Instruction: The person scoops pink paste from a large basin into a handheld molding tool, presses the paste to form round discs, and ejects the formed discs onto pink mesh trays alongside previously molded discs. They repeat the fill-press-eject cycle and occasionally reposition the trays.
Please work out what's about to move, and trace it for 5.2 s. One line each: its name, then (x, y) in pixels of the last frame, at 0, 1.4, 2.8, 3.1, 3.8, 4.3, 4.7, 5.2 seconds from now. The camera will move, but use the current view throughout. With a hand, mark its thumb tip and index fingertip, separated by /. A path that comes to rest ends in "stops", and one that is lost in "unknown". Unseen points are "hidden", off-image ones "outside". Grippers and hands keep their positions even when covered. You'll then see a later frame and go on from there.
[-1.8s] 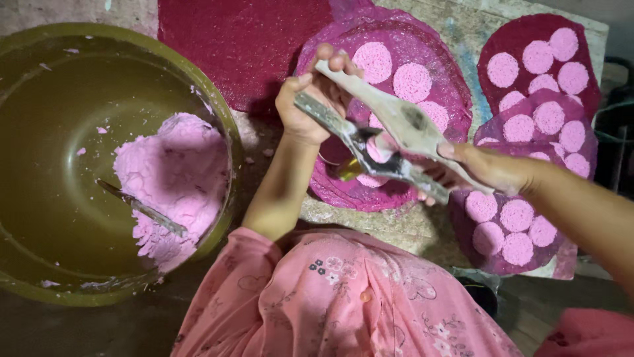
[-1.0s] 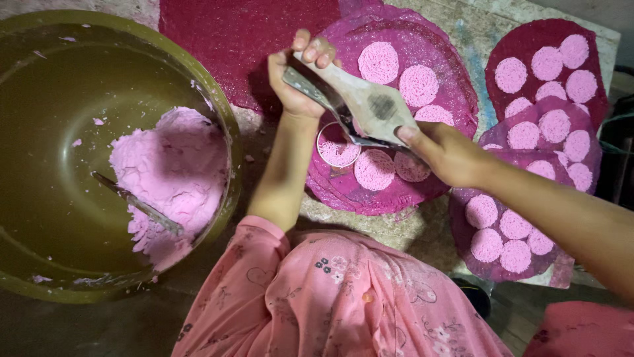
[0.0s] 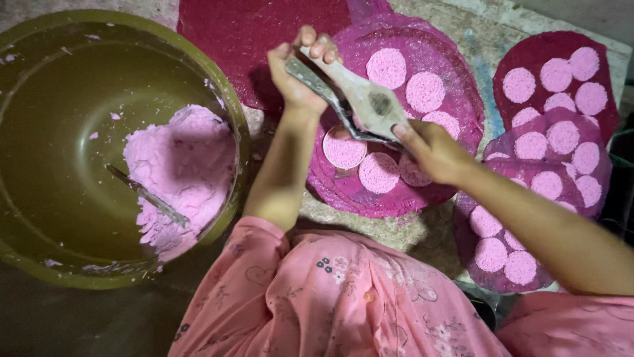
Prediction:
metal hand press with brass barrel and plunger: (369, 107) (398, 98) (374, 56) (381, 54) (419, 40) (474, 76) (458, 75) (252, 31)
white ring mold: (345, 147) (345, 147) (345, 147) (345, 147) (345, 147) (355, 95) (354, 93) (283, 202)
left hand: (283, 36)/(308, 38) outside/(355, 4) outside outside (339, 76)/(342, 49) (361, 118)/(351, 58) (364, 126)/(338, 62) (306, 210)/(306, 174)
right hand: (400, 126)/(401, 139) (442, 107)/(428, 147) (409, 71)/(411, 84) (412, 66)/(417, 80) (445, 62)/(429, 92) (487, 125)/(447, 137) (465, 119)/(436, 130) (248, 62)/(271, 47)

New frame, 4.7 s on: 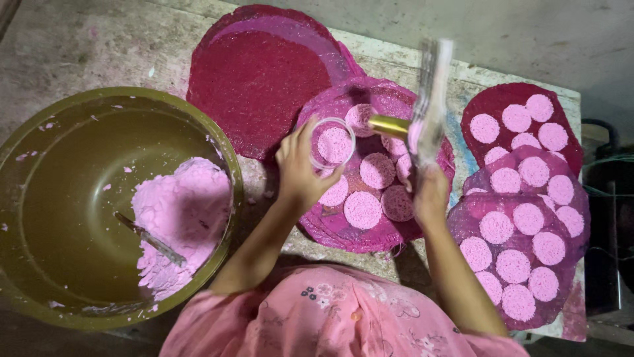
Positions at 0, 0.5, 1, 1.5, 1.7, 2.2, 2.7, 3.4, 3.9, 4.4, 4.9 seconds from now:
metal hand press with brass barrel and plunger: (424, 124) (247, 98) (242, 103) (242, 103) (242, 103) (242, 103) (242, 103) (242, 103) (237, 100) (294, 66) (234, 263)
white ring mold: (331, 143) (275, 244) (278, 240) (278, 240) (278, 240) (278, 240) (278, 240) (278, 240) (273, 244) (319, 205) (304, 201)
pink mesh sheet with many discs: (371, 164) (371, 164) (371, 164) (369, 160) (367, 159) (416, 156) (492, 127) (476, 115) stops
left hand: (344, 171)/(316, 119) (298, 251)/(296, 216) (307, 206)/(306, 186) (314, 152)/(296, 124) (317, 147)/(301, 129) (388, 106)/(381, 104) (492, 70)/(482, 62) (276, 223)/(270, 214) (275, 263)/(271, 258) (312, 236)/(310, 205) (214, 274)/(209, 249)
right hand: (432, 160)/(411, 171) (242, 123)/(262, 110) (436, 150)/(439, 144) (434, 146)/(446, 134) (436, 148)/(444, 147) (513, 137)/(509, 134) (599, 103)/(600, 104) (339, 118)/(339, 122) (241, 159)/(247, 140) (314, 125)/(302, 108) (244, 305)/(242, 254)

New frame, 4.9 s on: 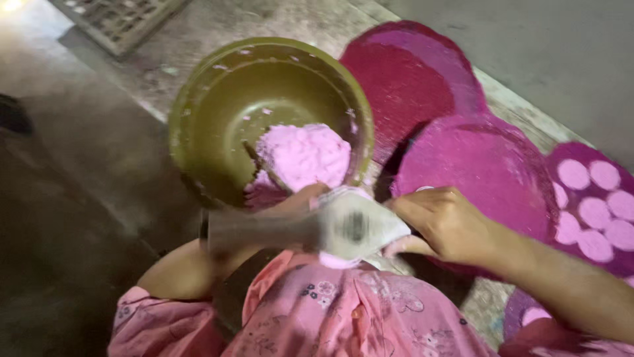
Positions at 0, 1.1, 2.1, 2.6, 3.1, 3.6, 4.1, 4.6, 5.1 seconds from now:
metal hand press with brass barrel and plunger: (342, 226) (259, 131) (244, 122) (242, 82) (254, 117) (273, 131) (278, 111) (244, 84) (249, 85)
metal knife: (267, 171) (267, 171) (302, 91) (311, 98) (350, 111) (323, 100) (292, 123) (269, 140) (273, 138)
left hand: (339, 224)/(335, 203) (246, 162)/(256, 159) (227, 159)/(234, 150) (236, 116)/(246, 117) (228, 158)/(236, 133) (247, 163)/(268, 128) (263, 126)/(251, 77) (228, 85)/(186, 40) (229, 100)/(191, 42)
right hand: (386, 255)/(394, 215) (319, 131)/(310, 98) (358, 119)/(320, 86) (336, 134)/(324, 112) (388, 124)/(373, 120) (361, 108)/(353, 92) (285, 134)/(266, 112) (294, 170)/(289, 150) (295, 169)/(287, 145)

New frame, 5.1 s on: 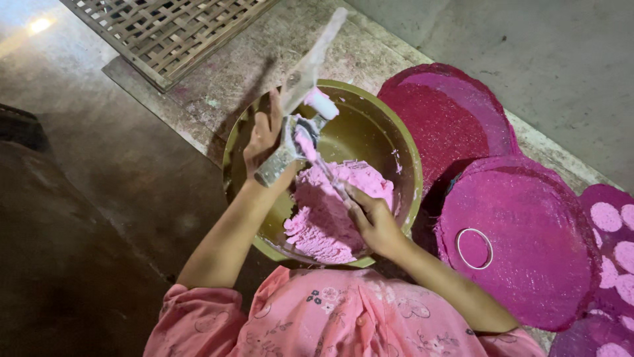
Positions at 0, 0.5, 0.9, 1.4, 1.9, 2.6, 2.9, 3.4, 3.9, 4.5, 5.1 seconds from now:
metal hand press with brass barrel and plunger: (302, 124) (294, 146) (275, 152) (282, 150) (310, 176) (324, 167) (290, 149) (310, 160) (321, 169) (288, 127) (247, 100)
metal knife: (332, 178) (364, 185) (368, 184) (373, 184) (378, 183) (375, 170) (373, 164) (364, 174) (383, 182) (331, 192) (317, 212)
left hand: (290, 141)/(267, 89) (285, 144)/(271, 112) (287, 157)/(271, 134) (286, 156)/(278, 136) (317, 195)/(309, 151) (326, 188)/(325, 152) (307, 165)/(304, 154) (319, 172)/(316, 151) (326, 188)/(330, 162) (300, 151)/(280, 107) (266, 128)/(264, 115)
right hand: (351, 208)/(342, 184) (394, 196)/(373, 184) (333, 201)/(333, 197) (367, 250)/(364, 247) (403, 188)/(389, 183) (357, 193)/(352, 179) (419, 183)/(404, 170) (393, 190)/(372, 170) (344, 191)/(339, 176) (350, 207)/(335, 179) (351, 232)/(338, 222)

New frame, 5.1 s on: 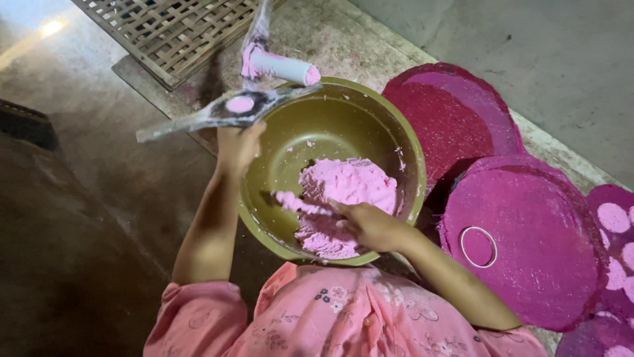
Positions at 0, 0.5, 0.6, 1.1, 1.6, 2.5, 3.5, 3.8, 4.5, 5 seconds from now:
metal hand press with brass barrel and plunger: (246, 94) (422, 220) (435, 239) (579, 267) (578, 288) (536, 244) (530, 240) (525, 227) outside outside
white ring mold: (478, 247) (478, 247) (478, 247) (478, 247) (478, 247) (478, 247) (478, 247) (478, 247) (495, 222) (504, 234)
round magenta mesh sheet: (523, 241) (523, 241) (523, 241) (523, 241) (523, 241) (523, 241) (523, 241) (523, 241) (523, 241) (547, 240)
left hand: (264, 121)/(263, 109) (389, 241)/(396, 218) (396, 250)/(405, 229) (555, 288)/(561, 264) (511, 195)/(577, 184) (483, 178)/(495, 178) (483, 162)/(503, 168) (474, 150)/(503, 157) (494, 239)/(491, 187) (475, 240)/(493, 224)
right hand: (348, 228)/(335, 218) (525, 223)/(526, 149) (514, 270)/(523, 208) outside outside/(550, 301) (572, 267)/(559, 302) (557, 262)/(546, 295) (567, 268)/(529, 261) outside/(633, 314) outside/(631, 316)

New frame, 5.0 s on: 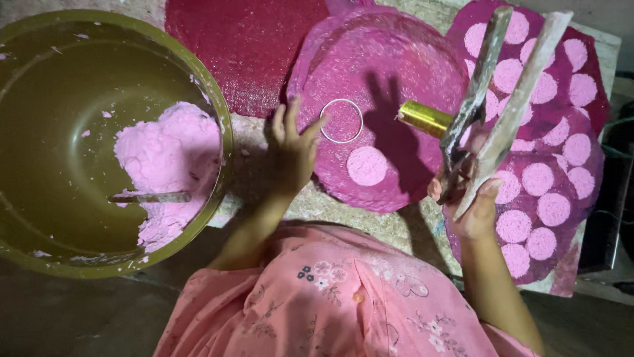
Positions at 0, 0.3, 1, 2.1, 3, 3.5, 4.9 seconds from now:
metal hand press with brass barrel and plunger: (480, 134) (472, 133) (371, 120) (356, 128) (150, 324) (107, 214) (48, 177)
white ring mold: (341, 121) (342, 134) (337, 142) (337, 142) (337, 142) hidden (337, 138)
left hand: (316, 140)/(322, 117) (331, 156)/(330, 151) (267, 50)/(302, 65) (274, 68)/(296, 86) (163, 296)/(172, 296) (110, 228)/(130, 216) (78, 194)/(87, 185)
right hand: (503, 183)/(461, 156) (495, 185)/(450, 159) (415, 120)/(417, 161) (390, 131)/(406, 159) (231, 315)/(252, 281) (151, 168)/(120, 157) (356, 146)/(339, 126)

